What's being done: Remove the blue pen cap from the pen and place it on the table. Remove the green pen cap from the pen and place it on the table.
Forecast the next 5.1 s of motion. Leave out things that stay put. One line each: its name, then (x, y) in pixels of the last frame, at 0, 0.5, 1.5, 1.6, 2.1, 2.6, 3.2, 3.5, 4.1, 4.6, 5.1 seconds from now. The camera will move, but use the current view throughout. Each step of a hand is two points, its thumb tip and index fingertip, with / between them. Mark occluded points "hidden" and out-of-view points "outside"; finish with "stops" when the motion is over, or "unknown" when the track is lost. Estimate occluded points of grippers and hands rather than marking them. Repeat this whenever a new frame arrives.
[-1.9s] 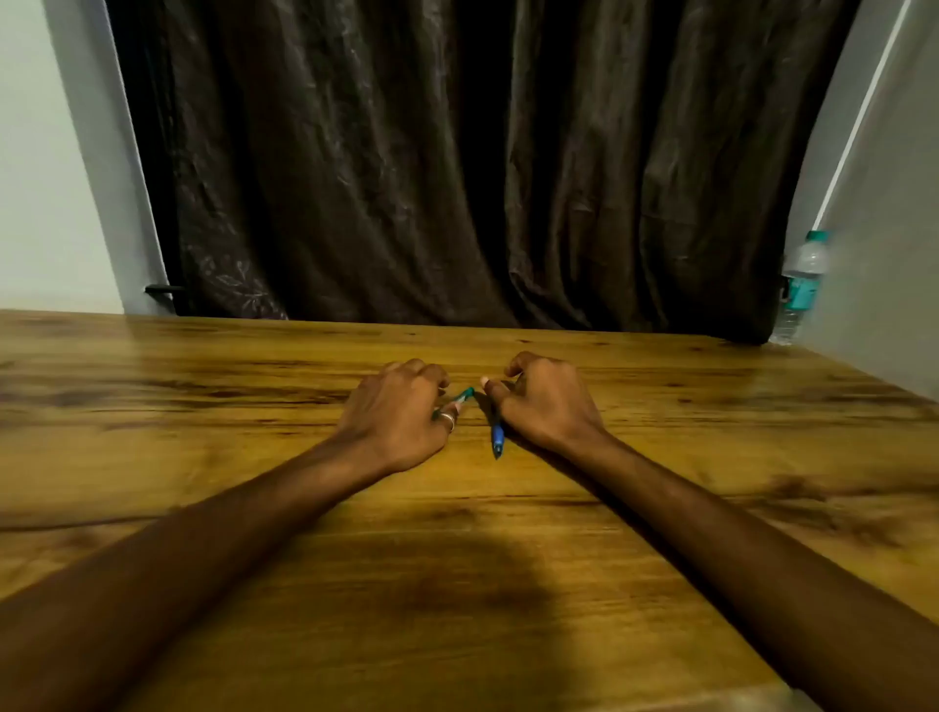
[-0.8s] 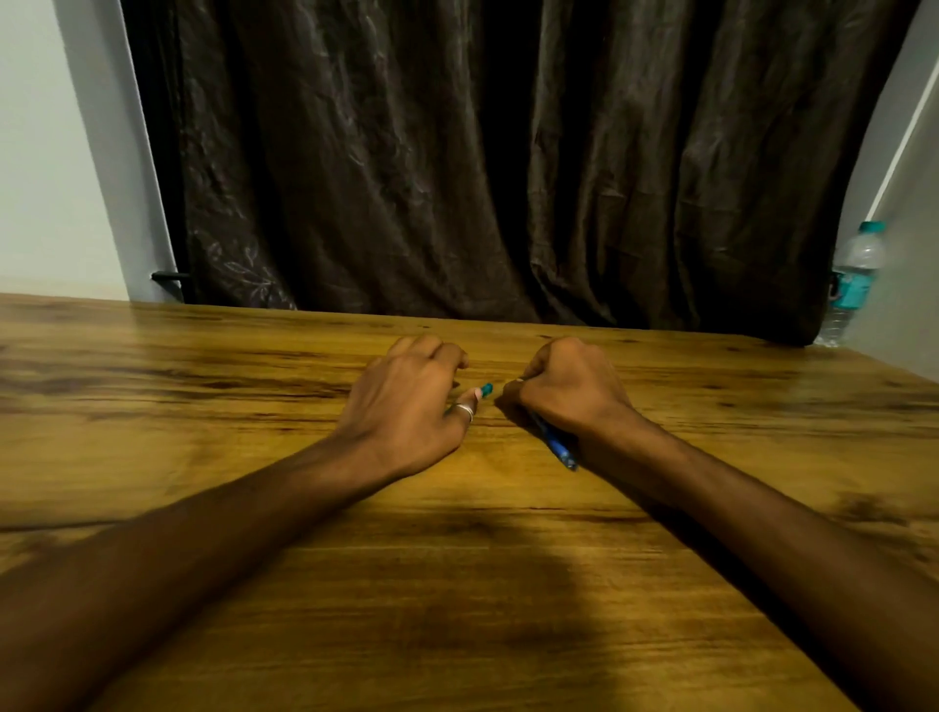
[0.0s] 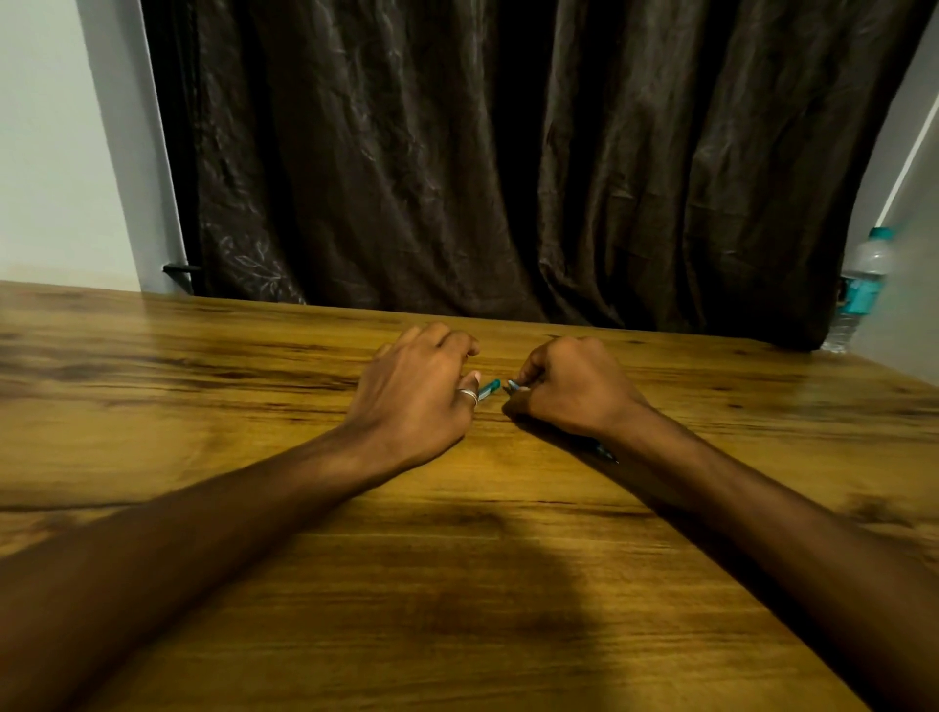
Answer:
blue mechanical pencil: (558, 421) (506, 365) (447, 344) (436, 337) (440, 343) (443, 344) (460, 352) (452, 349) stops
small translucent pencil end cap: (511, 385) (537, 306) (545, 322) (541, 331) (518, 390) stops
tiny white pencil eraser: hidden hidden (497, 329) (485, 321) (486, 330) (488, 331) (512, 343) (529, 341) (528, 409) stops
left hand: (483, 368)/(480, 336) (506, 353)/(506, 349) (455, 339)/(456, 332) (445, 336)/(445, 326) (447, 341)/(445, 329) (449, 340)/(450, 328) (465, 351)/(470, 341) (457, 348)/(463, 339) (453, 348)/(455, 337) (454, 349)/(457, 338) (453, 349)/(460, 330)
right hand: (509, 398)/(520, 393) (534, 323)/(527, 304) (552, 317)/(539, 317) (550, 336)/(539, 338) (521, 392)/(507, 391) (534, 357)/(526, 345) (517, 347)/(512, 333) (531, 346)/(529, 328) (534, 406)/(522, 396) (539, 408)/(524, 396) (542, 399)/(528, 397)

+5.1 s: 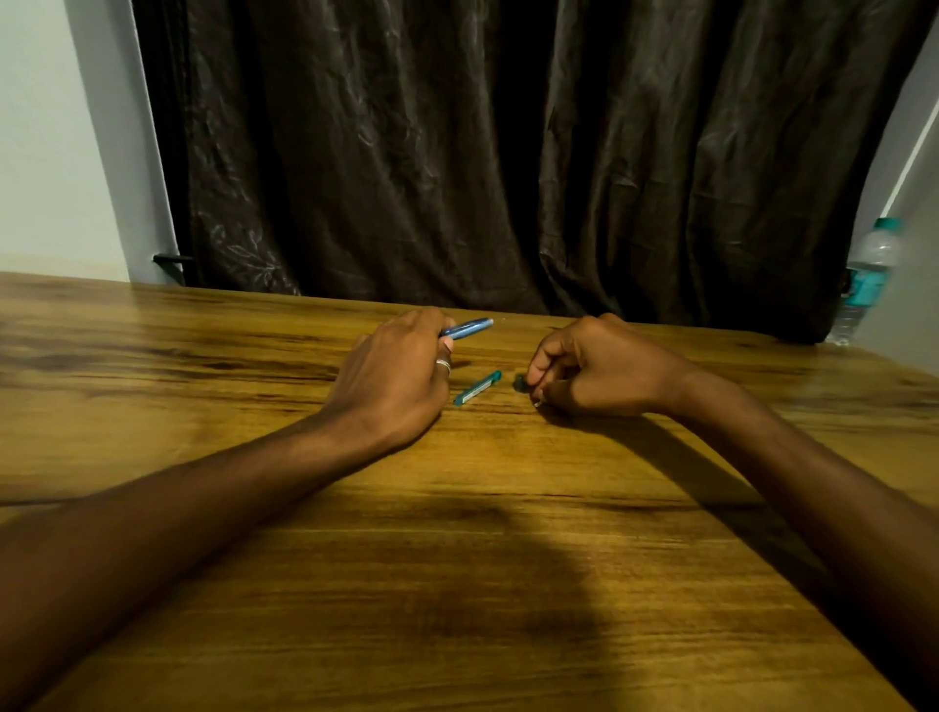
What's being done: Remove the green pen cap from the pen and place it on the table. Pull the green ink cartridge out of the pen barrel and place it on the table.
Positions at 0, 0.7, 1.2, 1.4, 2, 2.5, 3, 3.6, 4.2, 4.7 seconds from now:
blue mechanical pencil: (448, 335) (458, 371) (444, 334) (439, 336) (436, 334) (395, 289) (375, 281) (408, 299) (399, 311) (391, 293)
clear and green pencil lead case: (477, 389) (487, 391) (488, 337) (489, 339) (483, 336) (426, 281) (404, 273) (445, 293) (455, 332) (442, 326)
small green case cap: (497, 376) (516, 385) (518, 322) (522, 328) (529, 316) (484, 352) (464, 362) (441, 373) stops
left hand: (453, 338)/(460, 319) (477, 380)/(461, 365) (473, 334)/(475, 324) (470, 337)/(473, 326) (467, 332)/(465, 324) (405, 288)/(401, 284) (384, 282)/(377, 277) (424, 298)/(421, 298) (439, 318)/(441, 328) (431, 305)/(436, 288)
right hand: (546, 391)/(531, 388) (536, 343)/(534, 348) (524, 326)/(517, 309) (525, 332)/(521, 311) (538, 322)/(537, 302) (488, 354)/(478, 339) (454, 373)/(430, 359) (474, 324)/(471, 316) (489, 347)/(482, 329) (473, 370)/(466, 354)

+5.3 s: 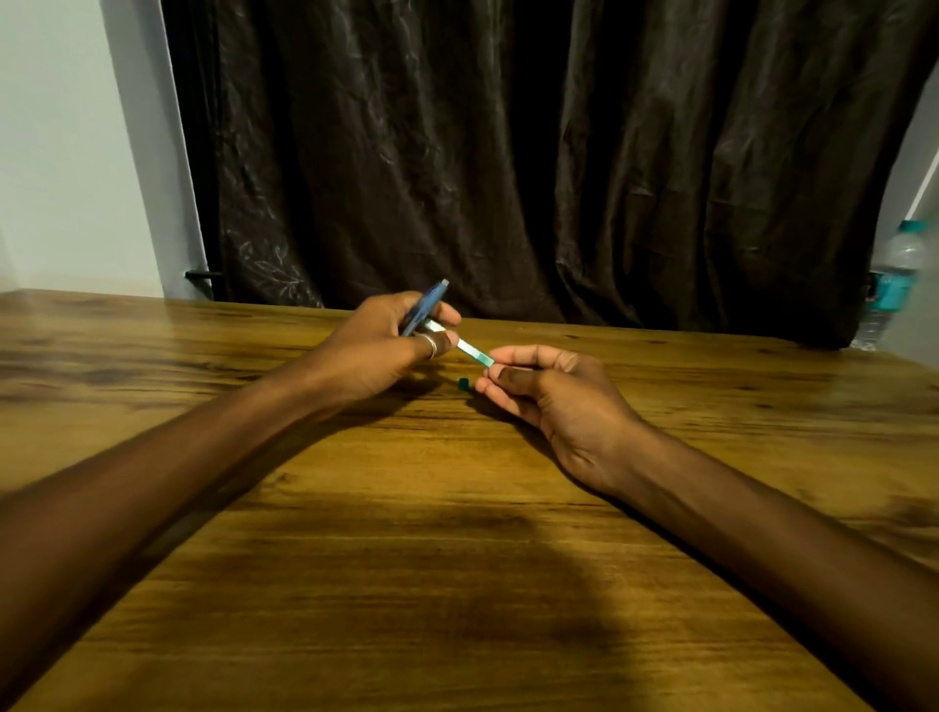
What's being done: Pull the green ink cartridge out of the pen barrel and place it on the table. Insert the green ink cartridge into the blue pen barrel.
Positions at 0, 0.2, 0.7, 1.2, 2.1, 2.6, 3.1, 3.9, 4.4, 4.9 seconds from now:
blue mechanical pencil: (417, 314) (430, 350) (414, 344) (431, 375) (453, 342) (454, 355) (462, 359) stops
clear and green pencil lead case: (462, 345) (466, 368) (454, 365) (466, 409) (450, 412) stops
thin pencil lead: hidden hidden (500, 359) (527, 343) (523, 343) (517, 340) (519, 338) (502, 350) (496, 349) hidden
left hand: (457, 343)/(462, 332) (468, 370)/(471, 372) (458, 363)/(460, 371) (471, 405)/(476, 402) (459, 326)/(483, 336) (457, 340)/(489, 336) (467, 349)/(490, 344) (475, 354)/(498, 348) (480, 355)/(493, 336) (476, 363)/(488, 348)
right hand: (494, 376)/(487, 359) (493, 379)/(484, 360) (526, 354)/(517, 336) (557, 331)/(552, 310) (556, 331)/(552, 307) (549, 330)/(553, 302) (549, 330)/(553, 300) (517, 346)/(522, 319) (508, 347)/(508, 322) (536, 350)/(525, 336)

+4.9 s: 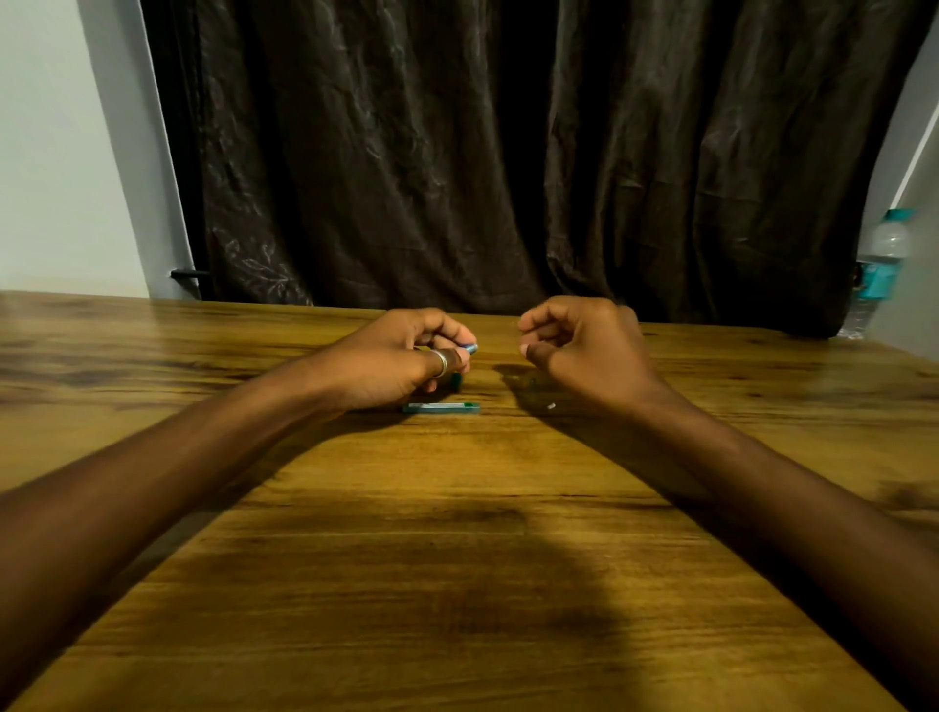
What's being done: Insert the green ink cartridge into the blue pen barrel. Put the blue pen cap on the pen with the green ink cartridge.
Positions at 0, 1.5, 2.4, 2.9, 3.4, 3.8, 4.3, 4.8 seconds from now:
blue mechanical pencil: (461, 349) (376, 324) (398, 342) (403, 343) (406, 343) (428, 338) (410, 368) hidden
clear and green pencil lead case: (443, 407) (411, 343) (443, 362) (446, 362) (445, 368) (451, 353) (440, 378) (439, 383)
small green case cap: (456, 379) hidden (470, 353) (471, 352) (469, 362) (481, 347) (457, 372) (458, 379)
left hand: (467, 357)/(480, 342) (409, 347)/(403, 343) (440, 367)/(443, 367) (441, 368)/(443, 368) (439, 370)/(443, 370) (460, 358)/(457, 344) (446, 380)/(433, 382) (450, 344)/(443, 361)
right hand: (528, 343)/(516, 329) (451, 377)/(435, 363) (481, 362)/(474, 341) (479, 363)/(474, 341) (474, 369)/(474, 346) (488, 348)/(491, 327) (523, 322)/(525, 327) (558, 400)/(551, 397)

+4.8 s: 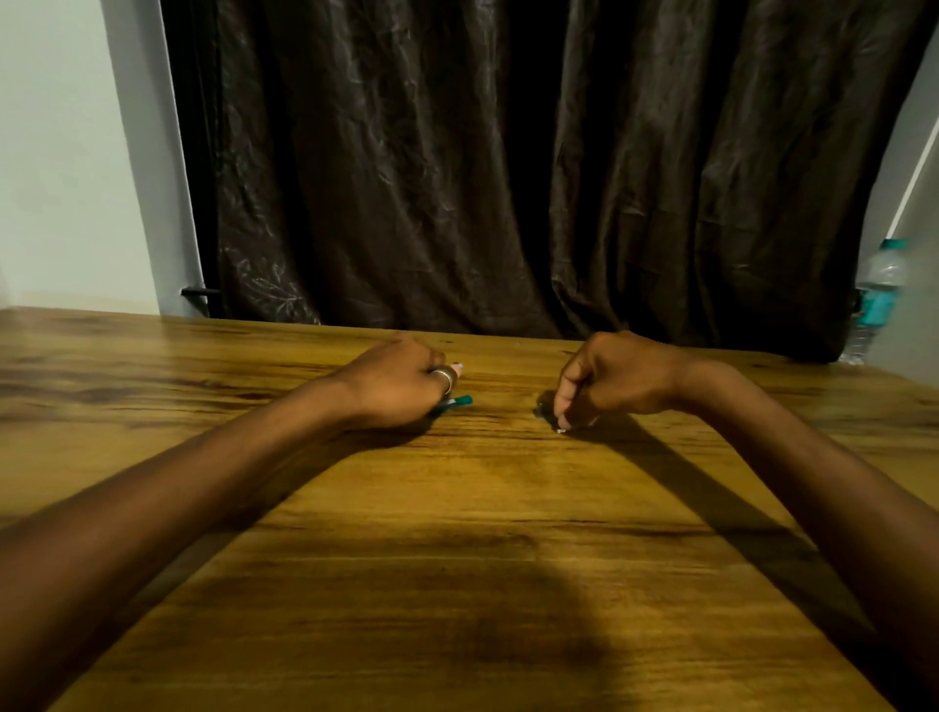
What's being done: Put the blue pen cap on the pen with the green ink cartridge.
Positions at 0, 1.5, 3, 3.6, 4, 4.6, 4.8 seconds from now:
small translucent pencil end cap: (538, 413) hidden hidden hidden hidden (503, 368) (499, 368)
tiny white pencil eraser: (560, 432) (506, 359) hidden (487, 371) (488, 372) hidden hidden
left hand: (459, 367)/(451, 383) (484, 386)/(495, 362) (478, 397)/(486, 359) (467, 391)/(476, 371) (468, 394)/(477, 373) (476, 395)/(487, 374) (478, 395)/(489, 374)
right hand: (565, 424)/(558, 420) (517, 366)/(508, 344) (510, 375)/(504, 354) (525, 396)/(522, 392) (540, 395)/(526, 392) (520, 374)/(511, 353) (515, 374)/(509, 351)

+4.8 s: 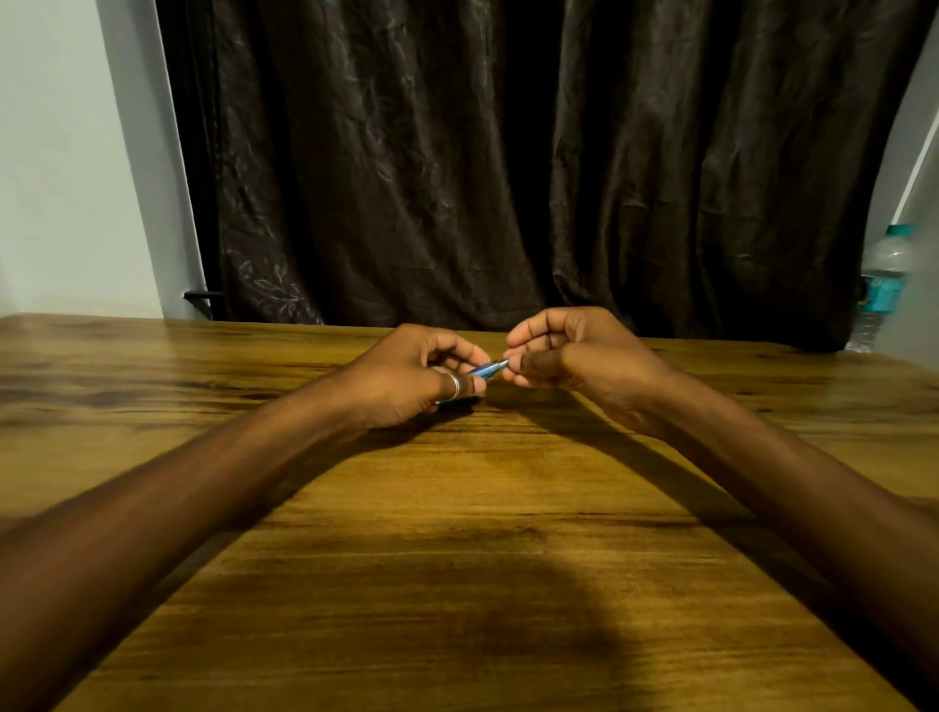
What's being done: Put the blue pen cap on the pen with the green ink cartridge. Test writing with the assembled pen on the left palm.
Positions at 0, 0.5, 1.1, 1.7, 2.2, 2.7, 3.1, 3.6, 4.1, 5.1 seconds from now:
blue mechanical pencil: (471, 376) (474, 374) (505, 349) (561, 358) (572, 366) stops
small translucent pencil end cap: (503, 363) (502, 361) (545, 303) (581, 279) (598, 287) stops
left hand: (483, 390)/(493, 368) (482, 386)/(493, 362) (505, 373)/(514, 383) (517, 325)/(560, 420) (509, 318)/(568, 427) (512, 319)/(570, 426) (516, 322)/(575, 427) (520, 324)/(574, 425) (529, 329)/(576, 424) (535, 339)/(580, 426)
right hand: (519, 368)/(512, 345) (504, 361)/(502, 343) (541, 290)/(530, 305) (584, 264)/(571, 312) (597, 274)/(590, 317) stops

